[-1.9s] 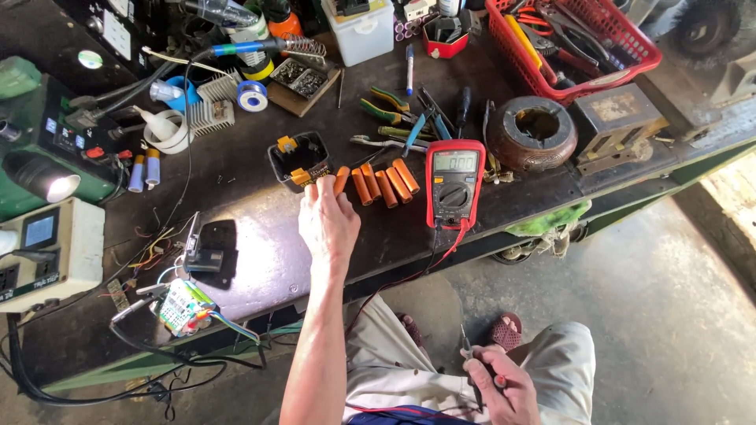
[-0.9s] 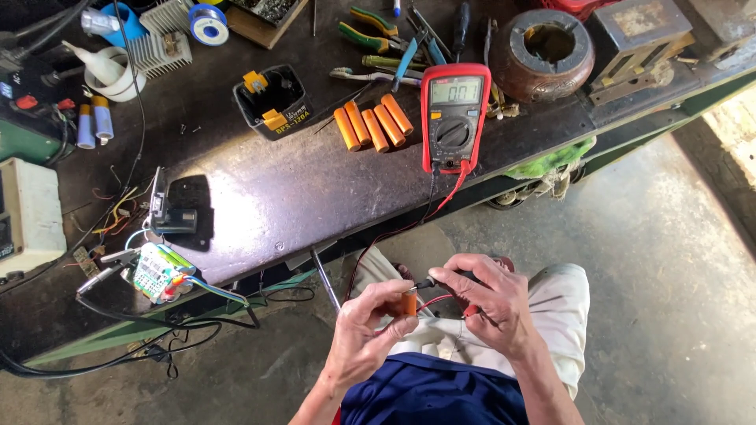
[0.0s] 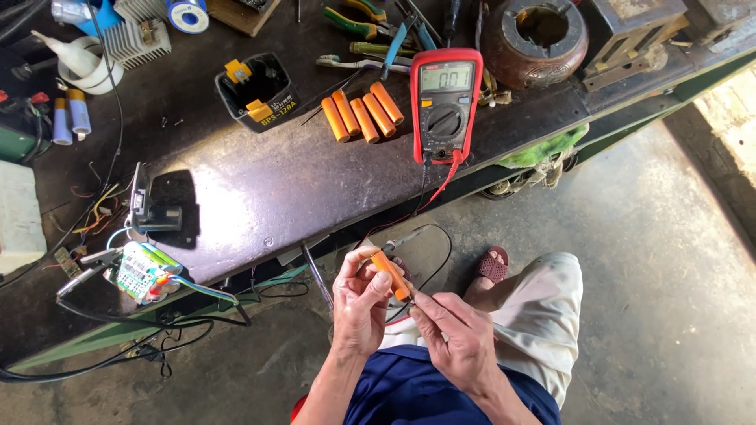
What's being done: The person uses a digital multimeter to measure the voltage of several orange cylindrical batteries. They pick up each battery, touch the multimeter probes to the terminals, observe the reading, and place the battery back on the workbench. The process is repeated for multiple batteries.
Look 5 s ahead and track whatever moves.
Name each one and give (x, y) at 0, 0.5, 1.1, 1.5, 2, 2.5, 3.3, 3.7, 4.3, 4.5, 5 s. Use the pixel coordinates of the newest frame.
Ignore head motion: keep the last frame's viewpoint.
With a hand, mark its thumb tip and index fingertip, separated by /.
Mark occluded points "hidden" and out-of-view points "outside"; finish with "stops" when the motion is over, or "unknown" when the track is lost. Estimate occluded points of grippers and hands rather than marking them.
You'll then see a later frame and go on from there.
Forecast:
orange cylindrical battery: (390, 275) (393, 280) (401, 278) (401, 296) (255, 172) (240, 134) (247, 142) stops
orange cylindrical battery: (334, 119) (334, 119) (334, 119) (334, 119) (334, 119) (334, 119) (334, 184) (406, 291) (414, 311) (408, 297) (405, 276)
red multimeter probe: (419, 302) (423, 305) (429, 304) (441, 298) (453, 292) (440, 305) (455, 294) (457, 277) (449, 281) (461, 275) (428, 308)
black multimeter probe: (396, 242) (400, 244) (409, 243) (426, 260) (442, 277) (429, 292) (440, 279) (434, 266) (429, 275) (422, 263) (404, 247)
left hand: (388, 277)/(378, 252) (390, 279)/(381, 255) (400, 277)/(390, 254) (402, 297)/(401, 271) (283, 183)/(271, 176) (247, 127)/(235, 128) (342, 190)/(338, 185) (406, 292)/(410, 269) (412, 305)/(417, 286) (402, 288)/(408, 272) (396, 266)/(394, 253)
right hand: (414, 311)/(417, 293) (416, 310)/(419, 299) (419, 308)/(423, 297) (420, 325)/(438, 287) (436, 284)/(439, 283) (429, 301)/(429, 289) (441, 287)/(436, 270) (469, 270)/(446, 244) (453, 266)/(434, 252) (446, 285)/(465, 236) (424, 313)/(420, 291)

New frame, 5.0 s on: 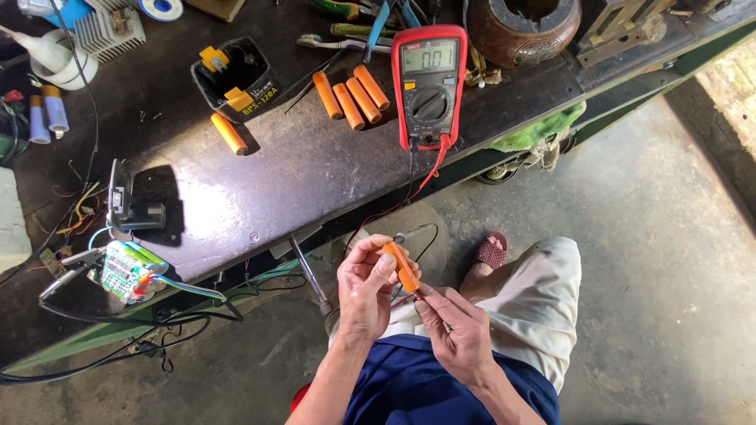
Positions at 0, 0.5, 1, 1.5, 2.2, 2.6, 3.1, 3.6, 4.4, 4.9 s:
orange cylindrical battery: (400, 268) (404, 272) (410, 274) (407, 324) (214, 131) (212, 139) stops
orange cylindrical battery: (327, 96) (327, 96) (327, 96) (327, 96) (327, 96) (323, 97) (332, 145) (414, 282) (404, 278) (401, 267)
red multimeter probe: (425, 300) (428, 301) (427, 303) (437, 295) (447, 288) (443, 291) (449, 281) (456, 270) (440, 295) (426, 297)
black multimeter probe: (399, 238) (401, 240) (412, 239) (424, 258) (436, 277) (433, 279) (434, 266) (436, 262) (412, 242) (407, 234)
left hand: (391, 258)/(389, 244) (394, 261)/(391, 247) (401, 264)/(398, 249) (416, 312)/(416, 296) (214, 144)/(195, 132) (320, 122)/(338, 82) (331, 152)/(329, 148) (416, 293)/(412, 264) (399, 269)/(391, 254) (393, 258)/(386, 244)
right hand: (421, 305)/(417, 283) (422, 304)/(418, 287) (427, 305)/(418, 294) (432, 289)/(443, 283) (433, 283)/(439, 289) (433, 290)/(430, 275) (438, 275)/(439, 291) (465, 253)/(445, 240) (447, 299)/(440, 264) (423, 303)/(422, 280)

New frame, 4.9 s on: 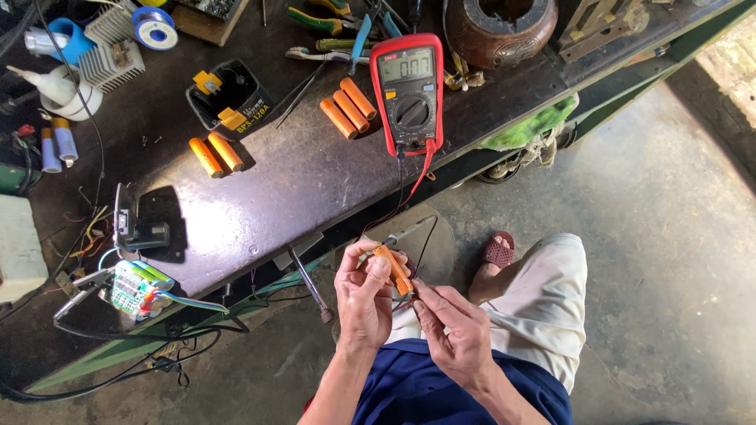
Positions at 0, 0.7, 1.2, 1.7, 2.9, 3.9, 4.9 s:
orange cylindrical battery: (393, 270) (396, 273) (411, 301) (379, 148) stops
orange cylindrical battery: (338, 118) (338, 118) (338, 118) (338, 118) (406, 307) (406, 314) (391, 279)
red multimeter probe: (421, 299) (421, 300) (447, 278) (439, 277) (446, 290) (444, 287) (419, 302)
black multimeter probe: (398, 237) (395, 241) (438, 266) (429, 261) (428, 281) (426, 281) (394, 248)
left hand: (385, 262)/(378, 248) (389, 264)/(381, 254) (425, 291)/(420, 278) (351, 145)/(353, 127) (413, 314)/(410, 281) (415, 316)/(413, 294) (387, 269)/(376, 260)
right hand: (418, 305)/(415, 282) (424, 304)/(415, 284) (431, 277)/(433, 255) (429, 275)/(438, 286) (454, 275)/(434, 258) (450, 277)/(430, 260) (413, 309)/(415, 294)

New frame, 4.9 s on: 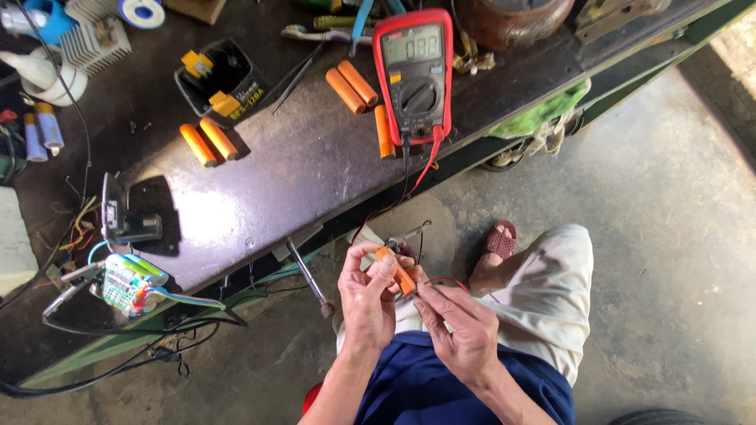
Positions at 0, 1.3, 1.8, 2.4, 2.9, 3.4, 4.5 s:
orange cylindrical battery: (396, 270) (402, 291) (317, 140) (322, 107) (341, 121) stops
orange cylindrical battery: (345, 91) (345, 91) (345, 91) (345, 91) (401, 291) (411, 303) (396, 280)
red multimeter probe: (425, 294) hidden (439, 278) (455, 280) (462, 282) (451, 293) (423, 309)
black multimeter probe: (399, 238) hidden (425, 266) (441, 265) (437, 268) (430, 279) (404, 247)
left hand: (392, 260)/(380, 251) (413, 276)/(403, 266) (337, 144)/(324, 128) (351, 118)/(320, 64) (403, 295)/(411, 282) (420, 311)/(417, 291) (393, 270)/(386, 261)
right hand: (419, 302)/(421, 286) (426, 311)/(438, 270) (420, 282)/(417, 278) (436, 279)/(432, 268) (451, 263)/(448, 251) (448, 272)/(437, 262) (420, 310)/(416, 296)

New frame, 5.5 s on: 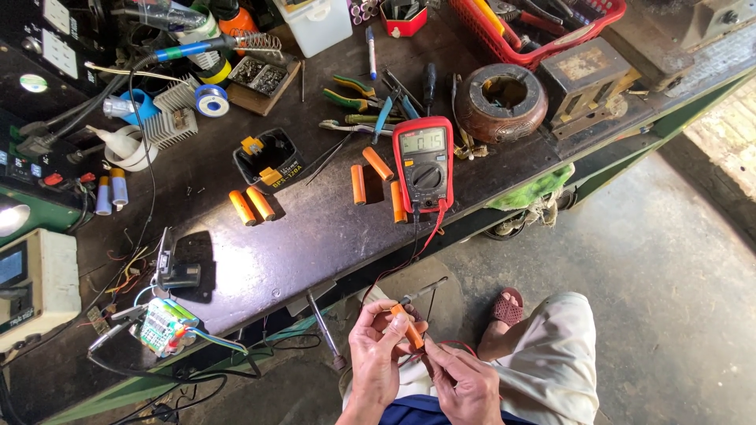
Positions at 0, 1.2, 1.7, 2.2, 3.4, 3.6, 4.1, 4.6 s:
orange cylindrical battery: (408, 326) (399, 294) (389, 204) stops
orange cylindrical battery: (378, 163) (378, 163) (378, 163) (374, 153) (405, 318) (419, 336) (426, 347) (431, 367)
red multimeter probe: (431, 354) (443, 354) (457, 346) (461, 346) (470, 352) (465, 357) stops
black multimeter probe: (413, 296) (426, 343) (440, 331) (444, 329) (451, 330) (445, 335) stops
left hand: (404, 316)/(398, 306) (403, 287)/(401, 274) (360, 178)/(363, 159) (384, 162)/(381, 153) (405, 324)/(396, 304) (415, 341)/(400, 344) (432, 357)/(431, 335) (436, 369)/(436, 345)
right hand: (428, 356)/(427, 339) (426, 356)/(428, 361) (441, 343)/(436, 345) (444, 342)/(440, 340) (459, 339)/(454, 323) (458, 343)/(449, 324) (469, 338)/(453, 325) (451, 339)/(447, 326)

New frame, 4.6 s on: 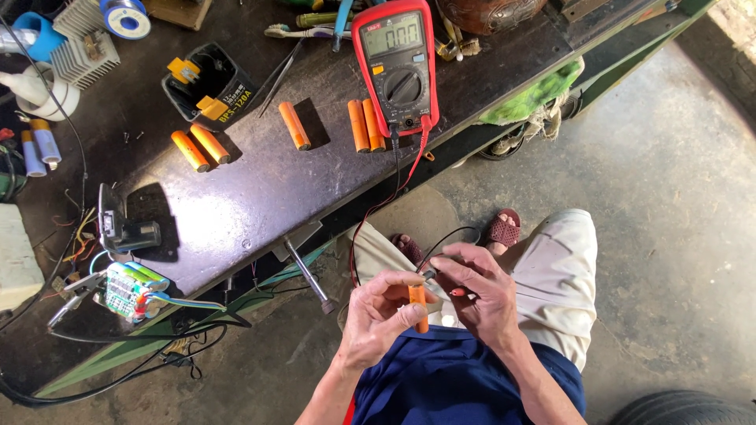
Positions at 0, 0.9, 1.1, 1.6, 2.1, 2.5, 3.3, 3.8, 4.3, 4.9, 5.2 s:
orange cylindrical battery: (418, 307) (397, 270) (401, 270) (403, 270) (397, 283) (349, 212) (301, 141) stops
red digital multimeter: (397, 68) (397, 68) (397, 68) (397, 68) (397, 68) (397, 68) (397, 68) (380, 96) (376, 99) (457, 173) (462, 206)
red multimeter probe: (456, 292) (426, 298) (427, 298) (428, 297) (430, 304) (443, 285) (508, 174) (420, 123) (417, 131) hidden hidden
black multimeter probe: (432, 274) (404, 239) (404, 240) (405, 242) (403, 257) (440, 273) (495, 164) (408, 109) (404, 118) hidden hidden
left hand: (424, 309)/(424, 284) (395, 264)/(388, 246) (398, 265)/(390, 246) (399, 265)/(392, 247) (397, 277)/(391, 260) (359, 220)/(352, 202) (387, 160)/(364, 132) (381, 162)/(352, 132) (382, 162)/(352, 129) (371, 154)/(340, 124) (367, 150)/(346, 127)
right hand: (440, 274)/(435, 262) (425, 304)/(420, 286) (428, 305)/(420, 284) (426, 302)/(422, 287) (422, 307)/(418, 293) (426, 283)/(422, 287) (468, 162)/(468, 165) (392, 117)/(421, 133) (399, 127)/(408, 126) (444, 214)/(488, 167) (455, 224)/(475, 205)

